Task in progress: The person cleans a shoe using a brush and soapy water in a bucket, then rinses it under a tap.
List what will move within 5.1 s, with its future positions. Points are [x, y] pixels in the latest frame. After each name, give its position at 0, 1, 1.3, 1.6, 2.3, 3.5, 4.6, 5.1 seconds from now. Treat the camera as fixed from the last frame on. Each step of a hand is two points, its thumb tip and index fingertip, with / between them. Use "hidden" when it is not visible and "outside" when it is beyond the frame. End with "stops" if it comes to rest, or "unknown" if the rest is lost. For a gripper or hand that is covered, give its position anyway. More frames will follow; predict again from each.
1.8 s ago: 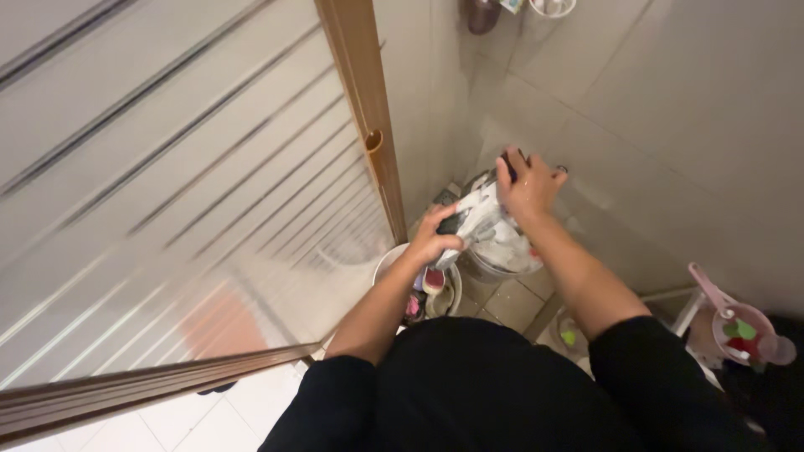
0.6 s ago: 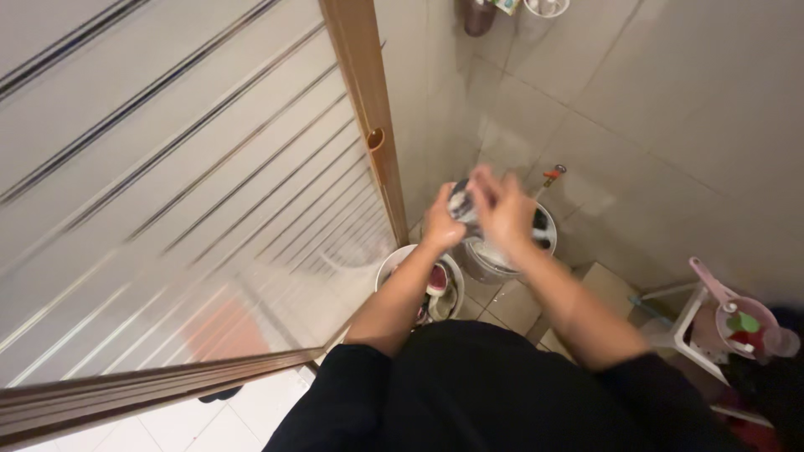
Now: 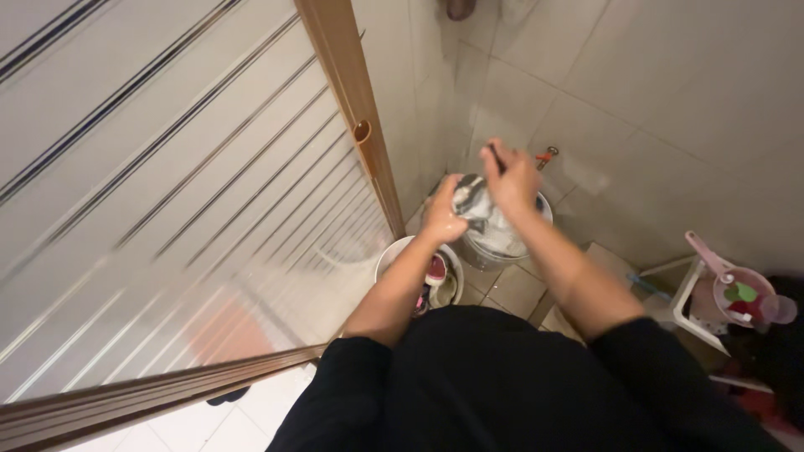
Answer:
white sneaker with dark sole: [471, 201] [471, 212] [464, 204] [465, 200] [477, 206] [467, 216] [474, 221] [482, 201]
black scrub brush with white bristles: [499, 164] [502, 192] [507, 208] [506, 200] [524, 198] [498, 192] [521, 174] [528, 182]
left hand: [468, 215]/[465, 178] [474, 204]/[453, 173] [447, 188]/[458, 162] [472, 218]/[469, 174] [509, 239]/[506, 193] [495, 219]/[494, 191] [483, 232]/[496, 206] [483, 218]/[489, 196]
right hand: [483, 151]/[490, 143] [501, 160]/[498, 149] [509, 175]/[490, 194] [515, 167]/[490, 183] [507, 180]/[505, 180] [497, 193]/[507, 171] [515, 165]/[517, 158] [533, 159]/[519, 156]

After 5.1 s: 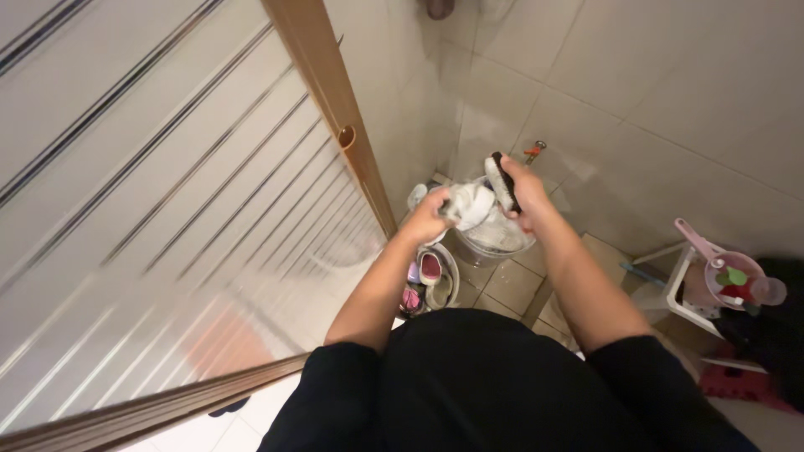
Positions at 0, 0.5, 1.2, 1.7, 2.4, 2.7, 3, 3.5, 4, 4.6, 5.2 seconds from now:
white sneaker with dark sole: [460, 205] [462, 208] [456, 206] [455, 185] [466, 214] [447, 218] [450, 214] [459, 223] [452, 208] [453, 192] [455, 175]
black scrub brush with white bristles: [502, 183] [480, 179] [491, 210] [472, 188] [495, 201] [456, 202] [460, 202] [492, 211] [518, 228] [519, 214] [456, 203]
left hand: [462, 221]/[467, 199] [462, 190]/[462, 198] [439, 187]/[447, 192] [454, 182]/[464, 187] [456, 191]/[463, 204] [440, 192]/[453, 192] [447, 188]/[455, 206] [435, 203]/[441, 217] [423, 149]/[431, 169] [430, 174]/[456, 176] [445, 170]/[463, 176]
right hand: [505, 161]/[492, 158] [478, 167]/[473, 166] [487, 186]/[477, 184] [469, 185]/[476, 165] [490, 186]/[488, 181] [450, 201]/[454, 185] [455, 207]/[458, 188] [484, 200]/[485, 188] [509, 229]/[501, 216] [505, 198]/[511, 185] [449, 206]/[461, 188]

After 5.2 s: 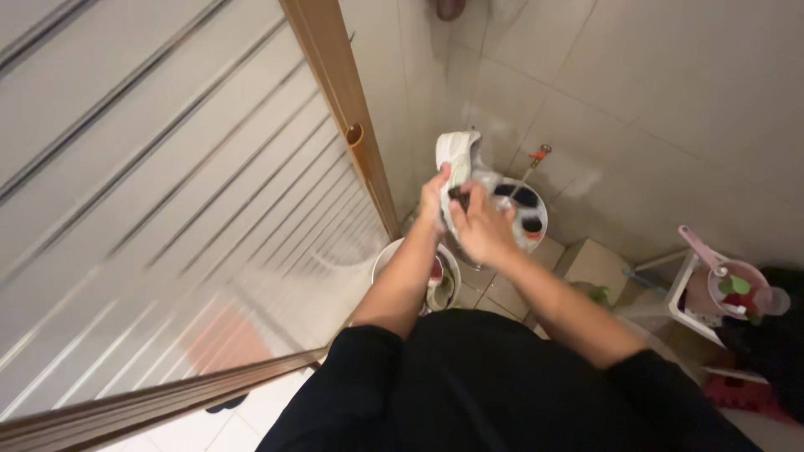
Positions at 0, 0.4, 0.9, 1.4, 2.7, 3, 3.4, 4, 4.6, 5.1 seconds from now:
white sneaker with dark sole: [460, 173] [454, 181] [474, 201] [462, 189] [475, 160] [477, 166] [470, 158] [484, 190] [484, 202] [484, 212]
black scrub brush with white bristles: [461, 201] [458, 217] [497, 174] [476, 210] [486, 195] [506, 196] [487, 212] [520, 221] [512, 190] [513, 167]
left hand: [450, 168]/[467, 174] [445, 172]/[463, 180] [466, 183]/[472, 177] [451, 175]/[472, 175] [468, 178]/[467, 174] [472, 182]/[454, 170] [478, 182]/[459, 166] [467, 183]/[466, 173] [482, 195]/[481, 196] [477, 223]/[471, 204]
right hand: [454, 204]/[466, 186] [450, 218]/[460, 195] [490, 170]/[500, 163] [470, 212]/[480, 197] [485, 192]/[503, 190] [504, 188]/[517, 190] [487, 201]/[498, 202] [520, 188]/[512, 194] [503, 187]/[513, 176] [504, 169]/[521, 166]

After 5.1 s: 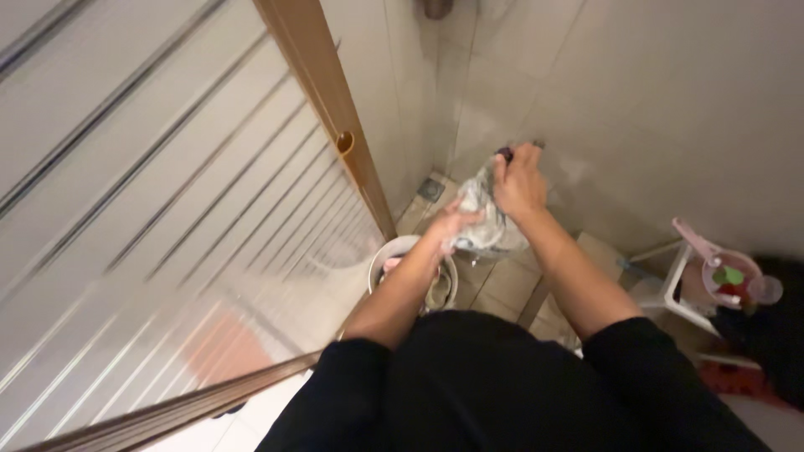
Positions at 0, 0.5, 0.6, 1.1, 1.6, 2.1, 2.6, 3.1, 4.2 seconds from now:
white sneaker with dark sole: [480, 207] [473, 186] [487, 191] [479, 211] [483, 191] [481, 206] [464, 201] [459, 204] [462, 208]
black scrub brush with white bristles: [505, 161] [469, 213] [475, 211] [496, 169] [470, 214] [507, 168] [504, 189] [492, 230] [482, 184]
left hand: [473, 218]/[466, 199] [468, 212]/[467, 188] [470, 217]/[468, 191] [475, 219]/[469, 193] [467, 212]/[466, 183] [472, 226]/[465, 203] [447, 184]/[455, 179] [435, 169]/[440, 152] [472, 188]/[458, 156]
right hand: [496, 163]/[513, 160] [473, 200]/[487, 196] [474, 203]/[489, 192] [486, 174]/[501, 165] [468, 205]/[479, 193] [500, 181]/[514, 162] [484, 207]/[496, 180] [470, 225]/[478, 202] [489, 151]/[503, 150]

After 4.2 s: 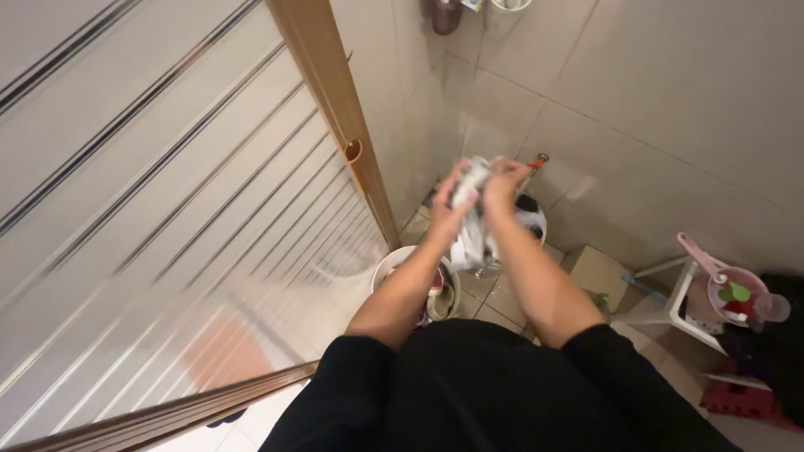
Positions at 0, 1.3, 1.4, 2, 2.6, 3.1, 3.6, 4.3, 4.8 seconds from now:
white sneaker with dark sole: [470, 213] [470, 239] [469, 245] [462, 250] [449, 193] [449, 179] [472, 178] [463, 174] [475, 198]
black scrub brush with white bristles: [490, 191] [489, 197] [488, 196] [483, 189] [503, 230] [505, 200] [491, 212] [472, 215] [494, 182]
left hand: [481, 195]/[467, 162] [459, 184]/[491, 193] [458, 184]/[488, 185] [471, 200]/[467, 195] [411, 154]/[442, 144] [452, 173]/[454, 170] [474, 185]/[453, 176] [454, 182]/[471, 182] [465, 196]/[479, 196]
right hand: [498, 159]/[512, 159] [476, 192]/[496, 180] [477, 195]/[498, 181] [474, 180]/[491, 170] [490, 225]/[484, 216] [499, 194]/[514, 178] [479, 203]/[499, 180] [462, 198]/[482, 177] [480, 176]/[493, 162]

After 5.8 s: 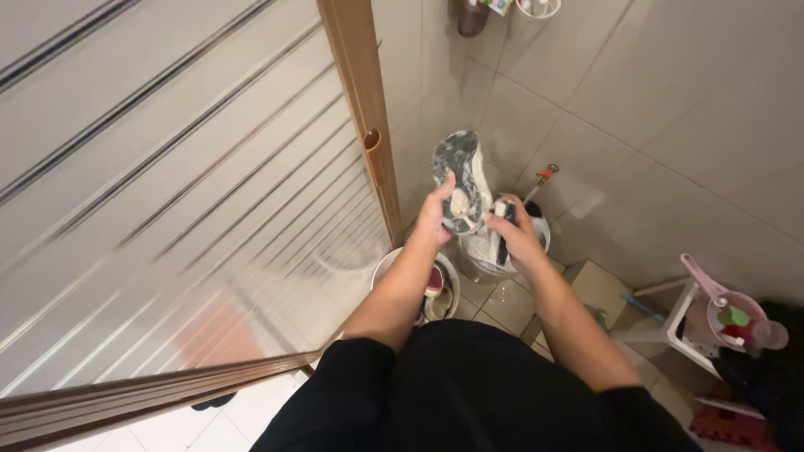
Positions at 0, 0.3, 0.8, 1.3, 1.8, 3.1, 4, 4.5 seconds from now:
white sneaker with dark sole: [461, 183] [467, 175] [479, 178] [486, 194] [488, 188] [488, 185] [491, 168] [497, 192]
black scrub brush with white bristles: [502, 230] [505, 196] [484, 207] [528, 152] [509, 178] [544, 179] [508, 198] [533, 182]
left hand: [450, 172]/[471, 178] [447, 161]/[456, 171] [465, 169]/[474, 189] [469, 170]/[475, 185] [479, 173]/[485, 191] [463, 183]/[468, 196] [476, 162]/[486, 176] [479, 174]/[485, 189]
right hand: [488, 216]/[497, 198] [501, 177]/[533, 162] [472, 202]/[495, 189] [503, 150]/[531, 149] [501, 167]/[521, 163] [543, 164]/[556, 165] [510, 180]/[522, 179] [518, 166]/[539, 165]

